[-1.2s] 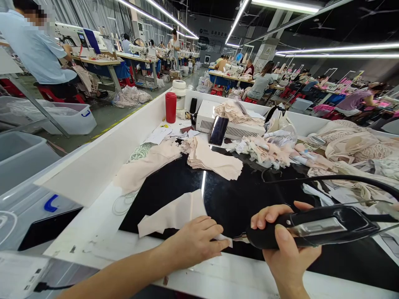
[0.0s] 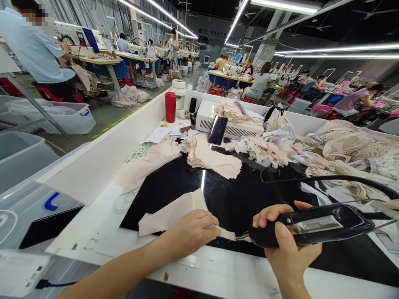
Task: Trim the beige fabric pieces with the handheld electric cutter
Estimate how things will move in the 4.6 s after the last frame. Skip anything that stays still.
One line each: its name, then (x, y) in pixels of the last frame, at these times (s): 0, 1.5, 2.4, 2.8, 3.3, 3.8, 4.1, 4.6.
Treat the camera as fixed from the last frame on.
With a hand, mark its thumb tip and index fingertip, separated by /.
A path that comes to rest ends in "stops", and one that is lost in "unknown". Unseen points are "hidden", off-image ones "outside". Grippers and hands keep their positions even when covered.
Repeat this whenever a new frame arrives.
black handheld electric cutter: (309, 227) (306, 224) (293, 217) (299, 220) (298, 222) (306, 225) (304, 227) (301, 206)
beige fabric piece: (179, 212) (179, 212) (181, 213) (179, 212) (179, 212) (179, 211) (180, 212) (204, 214)
left hand: (213, 231)/(218, 234) (216, 241)/(218, 235) (220, 247)/(222, 239) (216, 246)/(219, 238) (217, 243)/(219, 237) (216, 244)/(218, 237) (217, 243)/(219, 237) (200, 214)/(204, 216)
right hand: (273, 217)/(295, 203) (271, 215)/(292, 202) (261, 209)/(281, 196) (269, 211)/(291, 199) (267, 214)/(287, 199) (271, 216)/(291, 201) (271, 217)/(292, 203) (273, 197)/(293, 189)

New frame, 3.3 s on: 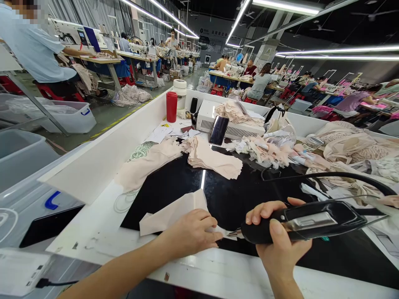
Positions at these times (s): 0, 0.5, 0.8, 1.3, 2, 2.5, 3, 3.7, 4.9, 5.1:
black handheld electric cutter: (299, 223) (307, 226) (305, 228) (302, 206) (276, 189) (266, 186) (264, 186) (264, 185) (264, 194) (264, 193)
beige fabric piece: (180, 212) (180, 211) (180, 211) (204, 214) (191, 237) (191, 238) (189, 239) stops
left hand: (217, 243)/(219, 237) (217, 244)/(219, 237) (217, 243)/(219, 237) (200, 214)/(204, 216) (215, 230)/(222, 205) (213, 235)/(220, 202) (206, 234)/(217, 203) (206, 233)/(213, 209) stops
right hand: (268, 214)/(289, 200) (272, 216)/(292, 202) (272, 218)/(293, 204) (274, 198)/(294, 190) (254, 185)/(270, 176) (246, 182)/(261, 172) (242, 183)/(258, 175) (243, 183)/(257, 175) (241, 192)/(255, 181) (241, 191)/(255, 181)

